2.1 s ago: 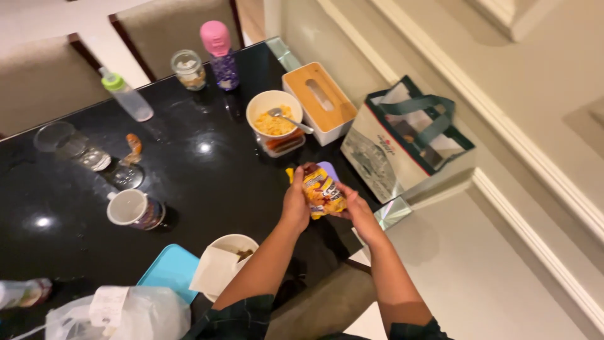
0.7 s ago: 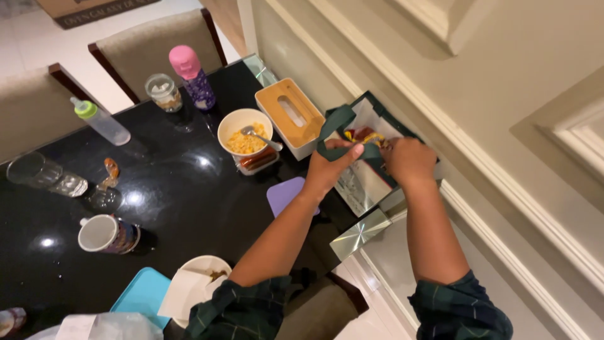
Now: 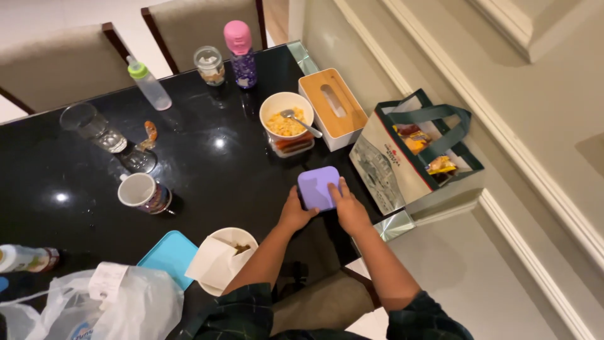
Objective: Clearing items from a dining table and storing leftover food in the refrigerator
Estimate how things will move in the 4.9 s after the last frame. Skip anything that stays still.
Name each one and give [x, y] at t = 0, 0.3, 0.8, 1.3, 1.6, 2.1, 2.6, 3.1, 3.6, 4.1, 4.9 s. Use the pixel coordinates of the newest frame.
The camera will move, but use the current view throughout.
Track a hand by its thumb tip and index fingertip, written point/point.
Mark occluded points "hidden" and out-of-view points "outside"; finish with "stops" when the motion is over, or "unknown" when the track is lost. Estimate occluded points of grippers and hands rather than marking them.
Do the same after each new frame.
purple square lid: [319, 188] [303, 201] [327, 188] [316, 205] [308, 211] [302, 208] [299, 210] [224, 244] [160, 283] [146, 291] outside
small blue food container: [321, 210] [300, 224] [303, 208] [313, 215] [307, 232] hidden hidden hidden [188, 298] [193, 293] outside
white paper napkin: [213, 263] [213, 263] [213, 263] [213, 263] [213, 263] [213, 263] [213, 263] [213, 263] [246, 266] [222, 283] hidden
left hand: [318, 208]/[295, 185] [290, 190]/[283, 198] [281, 199]/[282, 202] [290, 209]/[290, 210] [295, 211]/[291, 209] [297, 217]/[291, 213] [303, 213]/[290, 215] [223, 229]/[217, 227] [156, 267]/[164, 261] [140, 276]/[166, 258] outside/[28, 333]
right hand: [342, 208]/[331, 184] [319, 225]/[313, 206] [346, 203]/[343, 193] [336, 218]/[330, 207] [318, 238]/[322, 223] [301, 236]/[301, 190] [300, 238]/[303, 192] [254, 267]/[268, 199] [251, 258]/[258, 248] [223, 267]/[225, 249] [147, 290]/[134, 280]

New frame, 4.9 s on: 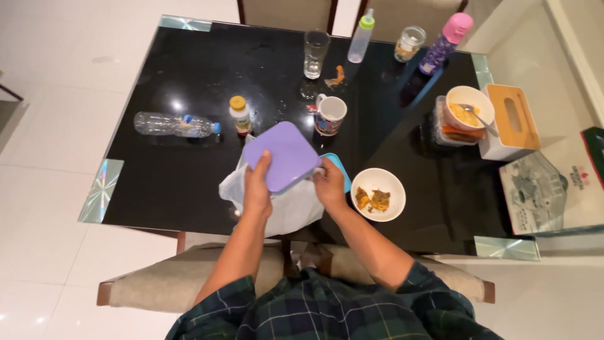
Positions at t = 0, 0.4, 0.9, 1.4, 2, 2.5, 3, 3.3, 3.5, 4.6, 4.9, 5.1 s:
purple square lid: [281, 156] [256, 165] [275, 169] [299, 189] [159, 309] outside outside outside outside outside outside outside
small blue food container: [294, 183] [269, 192] hidden hidden hidden outside hidden hidden hidden hidden hidden hidden
white round bowl: [377, 195] [377, 195] [377, 193] [373, 194] [249, 234] outside outside outside outside outside outside outside
leftover fried food pieces: [374, 199] [374, 199] [372, 199] [373, 201] [248, 250] outside outside outside outside outside outside outside
left hand: [268, 146]/[261, 151] [245, 158]/[241, 167] [265, 161]/[254, 170] [291, 185]/[276, 188] [137, 325]/[132, 315] outside outside outside outside outside outside outside
right hand: [317, 173]/[314, 161] [279, 206]/[277, 200] [392, 193]/[412, 186] [394, 191]/[392, 192] [263, 220]/[263, 220] outside outside outside outside unknown

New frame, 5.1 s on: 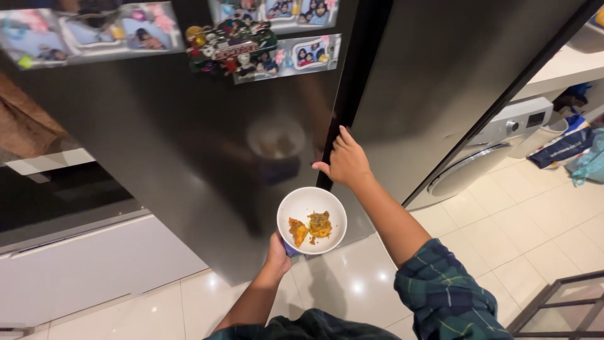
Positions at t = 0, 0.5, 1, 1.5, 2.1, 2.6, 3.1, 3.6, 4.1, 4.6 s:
purple square lid: [290, 249] [303, 270] [358, 278] [386, 264] [353, 185] [349, 136] [328, 106] [327, 98] [334, 82] [334, 82]
white round bowl: [311, 220] [307, 234] [353, 238] [382, 229] [376, 178] [381, 140] [362, 96] [356, 100] [357, 98] [349, 94]
leftover fried food pieces: [311, 228] [310, 242] [356, 248] [383, 238] [372, 184] [376, 146] [364, 101] [358, 104] [359, 101] [354, 95]
dark steel refrigerator door: [444, 99] [427, 131] [514, 178] [577, 206] [514, 107] stops
left hand: [286, 222]/[297, 221] [287, 239]/[298, 235] [330, 245]/[342, 241] [358, 235]/[366, 232] [347, 183]/[347, 187] [341, 143]/[330, 160] [317, 121]/[309, 139] [318, 114]/[316, 137] [330, 92]/[340, 117] [332, 84]/[331, 103]
right hand: [312, 166]/[335, 150] [349, 190]/[371, 191] [484, 257]/[526, 252] [597, 274]/outside [397, 183]/[393, 184] [398, 145]/[400, 142] [377, 101]/[377, 98] [369, 102]/[368, 100] [371, 98]/[368, 96] [348, 83]/[346, 89]

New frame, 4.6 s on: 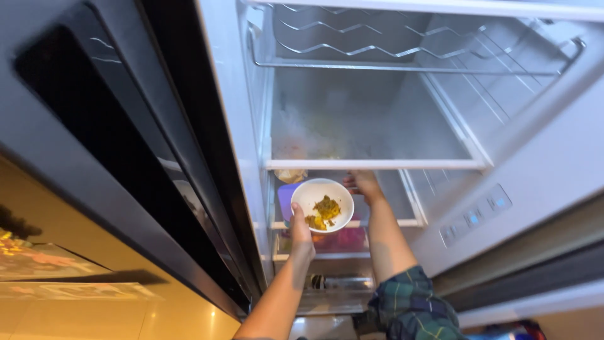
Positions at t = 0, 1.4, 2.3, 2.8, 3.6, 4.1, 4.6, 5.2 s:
white round bowl: [322, 205] [343, 184] [338, 180] [333, 177] [317, 179] [298, 187] [298, 188] [311, 189]
leftover fried food pieces: [323, 212] [340, 185] [334, 188] [347, 201] [347, 201] [342, 182] hidden hidden
white rectangular food container: [314, 156] [314, 156] [314, 156] [314, 156] [314, 156] [344, 178] [331, 147] [328, 148]
left hand: [294, 193]/[301, 206] [327, 168]/[319, 171] [332, 165]/[318, 162] [341, 172]/[320, 164] [309, 168]/[292, 170] [271, 189]/[285, 195] [272, 189]/[284, 195] [283, 188]/[296, 197]
right hand: [349, 168]/[347, 171] [352, 197]/[351, 179] [340, 189]/[346, 174] [347, 188]/[353, 186] [382, 197]/[383, 198] [359, 194]/[359, 198] [325, 169]/[323, 173] [327, 206]/[322, 209]

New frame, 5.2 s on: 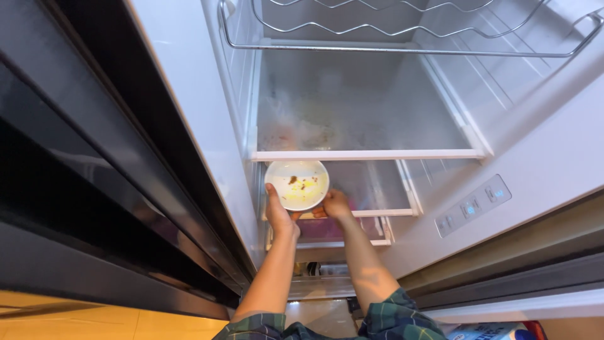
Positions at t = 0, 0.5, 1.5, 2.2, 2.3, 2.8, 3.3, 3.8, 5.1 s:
purple square lid: [272, 191] [272, 191] [362, 130] [355, 143] [355, 143] [355, 143] [355, 143] [355, 143] hidden
white round bowl: [296, 183] [308, 187] [316, 192] [342, 293] [351, 329] outside outside outside outside
dark steel refrigerator door: [547, 321] [547, 321] [547, 321] [547, 321] [547, 321] [547, 321] outside outside [445, 279]
left hand: [267, 183]/[282, 190] [281, 183]/[292, 192] [290, 186]/[303, 196] [313, 271]/[327, 285] [324, 298]/[337, 318] outside outside outside outside
right hand: [315, 198]/[311, 201] [381, 185]/[390, 191] [337, 153]/[352, 144] [391, 296]/[374, 293] outside/[397, 330] outside outside outside outside

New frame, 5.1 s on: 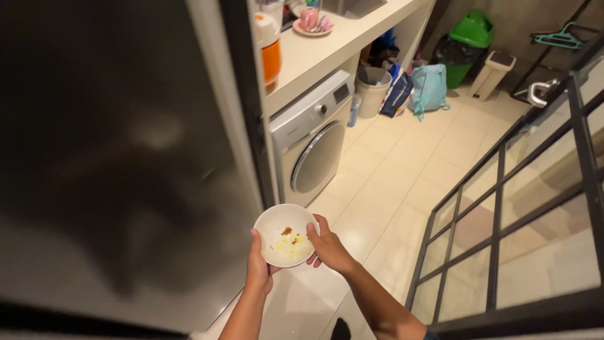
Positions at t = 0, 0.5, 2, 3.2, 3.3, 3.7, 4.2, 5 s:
white round bowl: [286, 235] [365, 142] [381, 8] [347, 21] [346, 23] [350, 21] [350, 21] hidden
left hand: [253, 230]/[278, 229] [343, 130]/[356, 144] [367, 9]/[368, 22] outside/[339, 13] outside/[340, 15] [347, 9]/[339, 17] [344, 24]/[337, 29] [381, 159]/[378, 171]
right hand: [308, 223]/[308, 219] [388, 133]/[386, 136] outside/[388, 1] [342, 25]/[335, 25] [341, 26]/[334, 28] [341, 13]/[340, 15] [347, 14]/[342, 16] [354, 146]/[349, 152]

